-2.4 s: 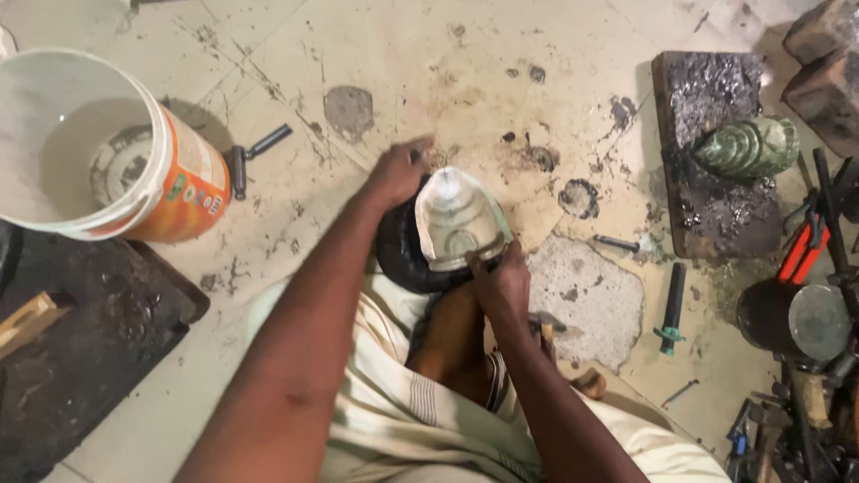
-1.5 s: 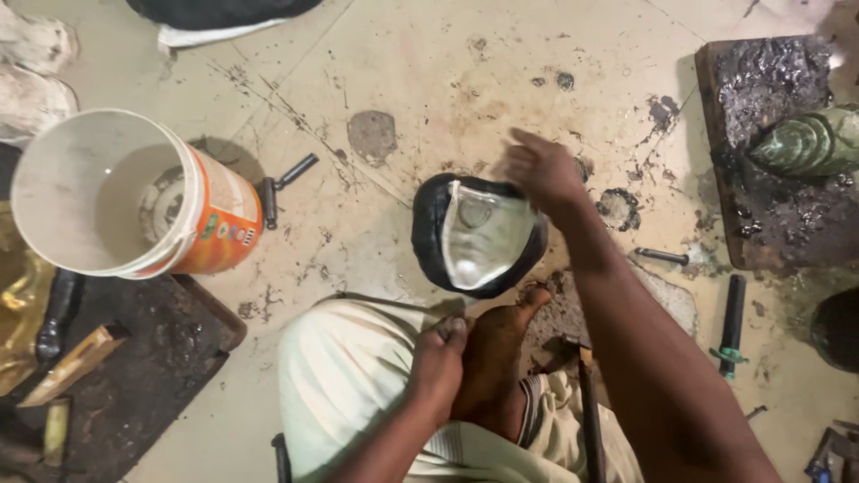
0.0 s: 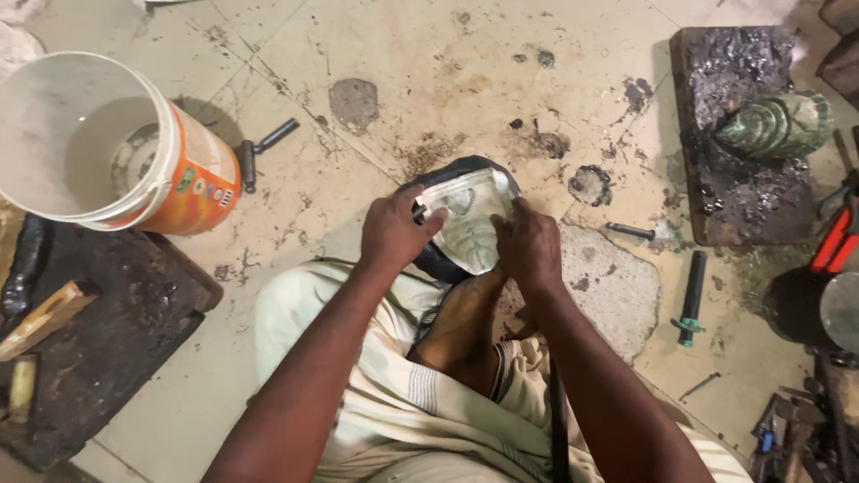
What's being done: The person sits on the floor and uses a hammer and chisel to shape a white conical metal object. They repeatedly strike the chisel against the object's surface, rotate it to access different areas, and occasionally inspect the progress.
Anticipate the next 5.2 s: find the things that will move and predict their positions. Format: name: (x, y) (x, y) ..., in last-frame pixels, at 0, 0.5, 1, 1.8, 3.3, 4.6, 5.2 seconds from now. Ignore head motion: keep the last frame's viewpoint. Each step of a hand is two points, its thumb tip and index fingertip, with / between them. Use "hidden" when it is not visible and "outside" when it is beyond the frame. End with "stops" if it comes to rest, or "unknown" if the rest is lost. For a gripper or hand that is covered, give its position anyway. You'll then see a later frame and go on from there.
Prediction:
white conical metal piece with blue markings: (466, 219) (469, 207) (463, 210) (504, 219) stops
wooden-handled hammer: (557, 416) (557, 416) (557, 416) (625, 317) (574, 257) (599, 240) (600, 239)
short steel chisel: (419, 213) (409, 212) (406, 211) (469, 181) (465, 190) (473, 177) (462, 186)
black pitch support block: (456, 219) (454, 209) (450, 213) (478, 211) stops
left hand: (446, 213)/(421, 188) (446, 213)/(418, 189) (440, 211)/(413, 190) (471, 195)/(470, 186) (456, 186)/(473, 180) (463, 188)/(470, 179) (463, 182)/(467, 176)
right hand: (495, 216)/(509, 213) (491, 209)/(505, 208) (485, 212)/(503, 202) (567, 339)/(567, 321) (496, 302)/(527, 270) (510, 299)/(533, 260) (511, 289)/(535, 246)

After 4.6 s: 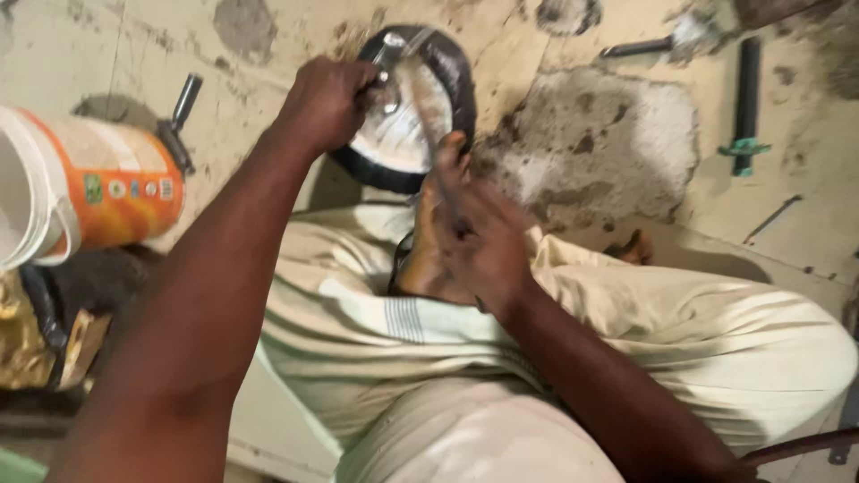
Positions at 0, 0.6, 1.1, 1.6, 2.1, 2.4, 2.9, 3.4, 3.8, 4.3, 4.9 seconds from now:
wooden-handled hammer: (434, 134) (427, 138) (421, 143) (416, 137) (412, 134) (429, 134) (458, 149) (500, 123) (439, 154) (428, 146) (408, 117)
short steel chisel: (380, 83) (373, 99) (370, 109) (374, 107) (371, 103) (374, 97) (394, 101) (397, 92) (388, 100) (386, 102) (384, 94)
left hand: (373, 102)/(379, 87) (371, 95)/(374, 85) (374, 103)/(369, 92) (376, 98)/(372, 89) (373, 100)/(372, 91) (375, 95)/(371, 88) (398, 111)/(399, 100) (380, 107)/(397, 99) (387, 100)/(392, 92) (389, 103)/(385, 95) (387, 97)/(387, 87)
right hand: (443, 221)/(439, 170) (437, 209)/(435, 153) (443, 210)/(436, 159) (438, 203)/(431, 151) (440, 203)/(432, 151) (435, 198)/(436, 146) (480, 230)/(479, 174) (482, 215)/(469, 204) (459, 219)/(457, 168) (452, 213)/(449, 165) (451, 189)/(433, 142)

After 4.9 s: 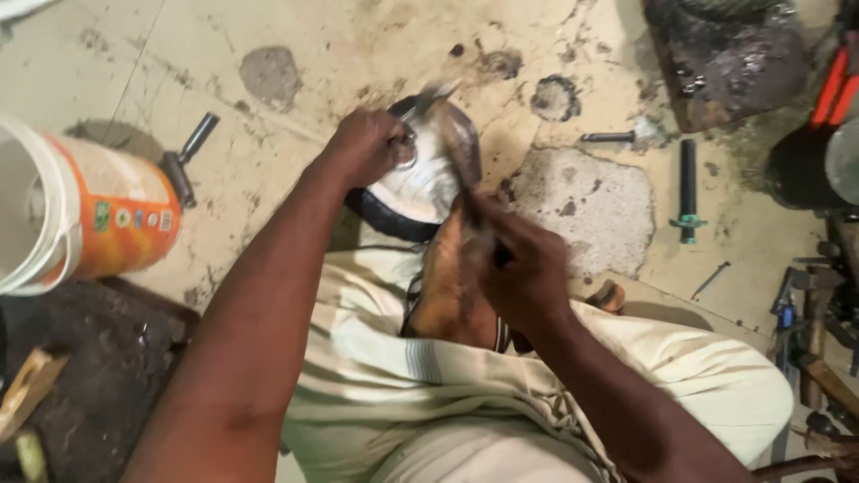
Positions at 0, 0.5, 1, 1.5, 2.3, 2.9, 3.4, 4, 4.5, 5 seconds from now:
white conical metal piece with blue markings: (421, 178) (421, 178) (421, 178) (421, 178) (421, 178) (421, 178) (421, 178) (421, 178) (421, 178) (440, 171)
wooden-handled hammer: (466, 168) (451, 178) (451, 173) (443, 170) (447, 173) (469, 138) (458, 145) (441, 157) (548, 185) (583, 275)
short steel chisel: (403, 142) (401, 149) (400, 144) (400, 143) (404, 148) (410, 131) (411, 132) (409, 134) (307, 101) (311, 149)
left hand: (405, 145)/(405, 137) (407, 144)/(400, 137) (406, 141)/(405, 134) (404, 142)/(403, 141) (408, 145)/(408, 139) (406, 143)/(403, 126) (408, 143)/(403, 132) (412, 145)/(415, 136) (334, 102)/(338, 101) (388, 204)/(403, 174)
right hand: (483, 231)/(474, 189) (476, 245)/(472, 196) (471, 239)/(469, 192) (463, 240)/(456, 191) (467, 240)/(462, 194) (477, 211)/(483, 166) (472, 209)/(471, 170) (463, 229)/(453, 177) (554, 251)/(569, 205) (584, 278)/(596, 251)

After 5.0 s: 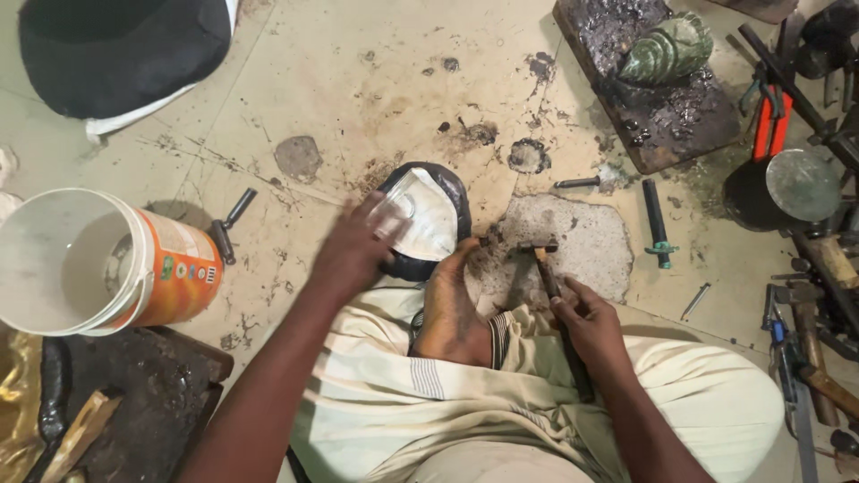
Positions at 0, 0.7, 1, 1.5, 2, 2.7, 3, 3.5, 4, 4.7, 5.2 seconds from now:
white conical metal piece with blue markings: (421, 215) (463, 380) (496, 482) (461, 455) (471, 457) (467, 444) (459, 445) (459, 450) (471, 445) (468, 430) (461, 431)
wooden-handled hammer: (556, 302) (521, 307) stops
short steel chisel: (324, 205) (332, 259) (336, 283) stops
left hand: (381, 244)/(393, 219) (421, 280)/(441, 274) (455, 388)/(486, 354) (432, 432)/(454, 392) (432, 456)/(452, 398) (432, 433)/(460, 395) (431, 427)/(457, 394) (427, 435)/(454, 399) (396, 430)/(440, 406) (451, 482)/(457, 375) outside/(447, 381)
right hand: (556, 303)/(566, 281) (549, 353)/(579, 280) (577, 475)/(583, 354) (556, 465)/(531, 384) outside/(563, 383) (565, 473)/(552, 378) (553, 468)/(533, 386) (552, 467)/(534, 387) (568, 473)/(551, 377) (548, 473)/(519, 378) (533, 464)/(510, 380)

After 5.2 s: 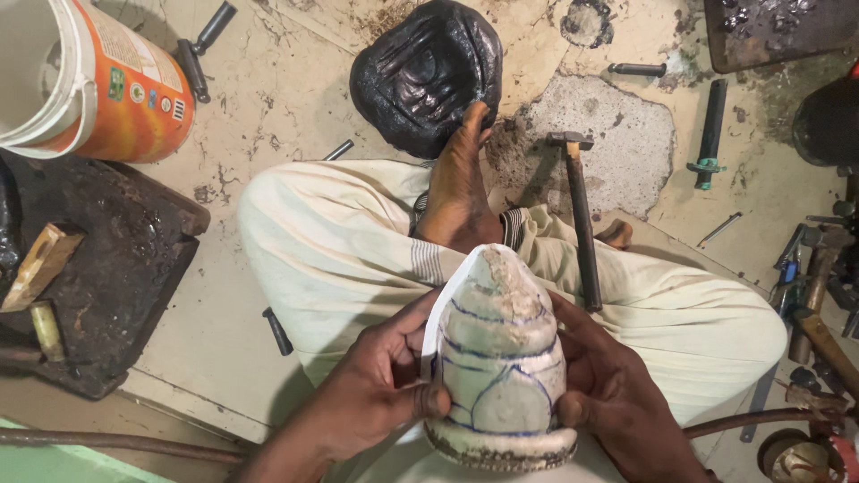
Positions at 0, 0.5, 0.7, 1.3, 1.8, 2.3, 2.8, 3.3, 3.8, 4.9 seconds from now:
white conical metal piece with blue markings: (498, 358) (503, 369) (484, 373) (511, 330) (451, 294) (469, 307) (465, 280) (452, 266) (467, 249) (492, 300)
left hand: (459, 407)/(463, 289) (455, 428)/(456, 296) (417, 398)/(439, 278) (438, 305)/(474, 266) (383, 260)/(437, 261) (391, 233)/(461, 256) (419, 263)/(457, 213) (417, 248)/(437, 200) (449, 256)/(418, 192) (436, 276)/(459, 238)
right hand: (562, 397)/(533, 297) (573, 437)/(558, 297) (577, 382)/(554, 323) (577, 368)/(567, 301) (556, 320)/(557, 272) (549, 296)/(562, 225) (532, 295)/(532, 244) (508, 297)/(503, 254) (587, 256)/(542, 228) (566, 280)/(546, 246)

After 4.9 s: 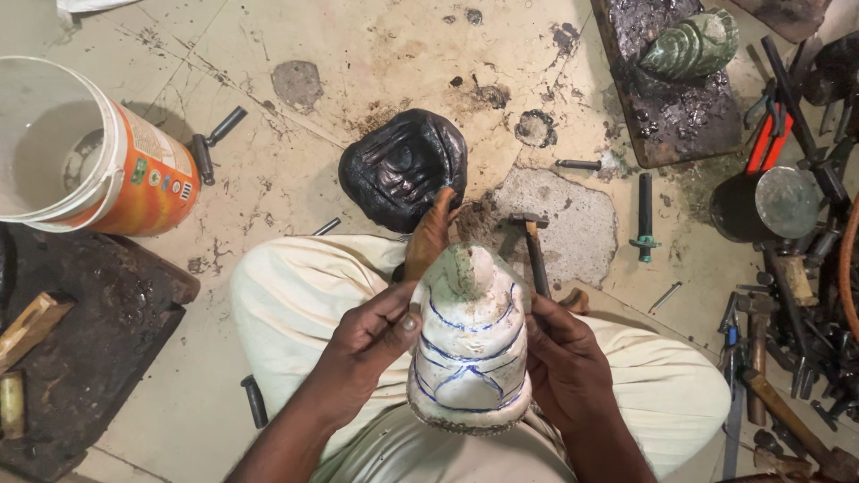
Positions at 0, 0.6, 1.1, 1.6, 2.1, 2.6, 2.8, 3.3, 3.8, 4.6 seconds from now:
white conical metal piece with blue markings: (470, 342) (485, 335) (504, 340) (498, 343) (506, 337) (529, 349) (527, 350) (508, 333) (483, 323) (479, 327)
left hand: (421, 318)/(439, 288) (402, 303)/(451, 311) (411, 312)/(465, 312) (435, 332)/(460, 306) (439, 328)/(470, 309) (456, 344)/(492, 318) (454, 343)/(490, 318) (448, 324)/(469, 298) (434, 312)/(453, 293) (432, 310)/(449, 292)
right hand: (533, 325)/(514, 295) (534, 317)/(513, 297) (542, 314)/(520, 302) (546, 310)/(524, 291) (546, 308)/(516, 302) (541, 304)/(512, 305) (547, 313)/(517, 314) (559, 303)/(525, 299) (534, 322)/(521, 297) (538, 327)/(527, 300)

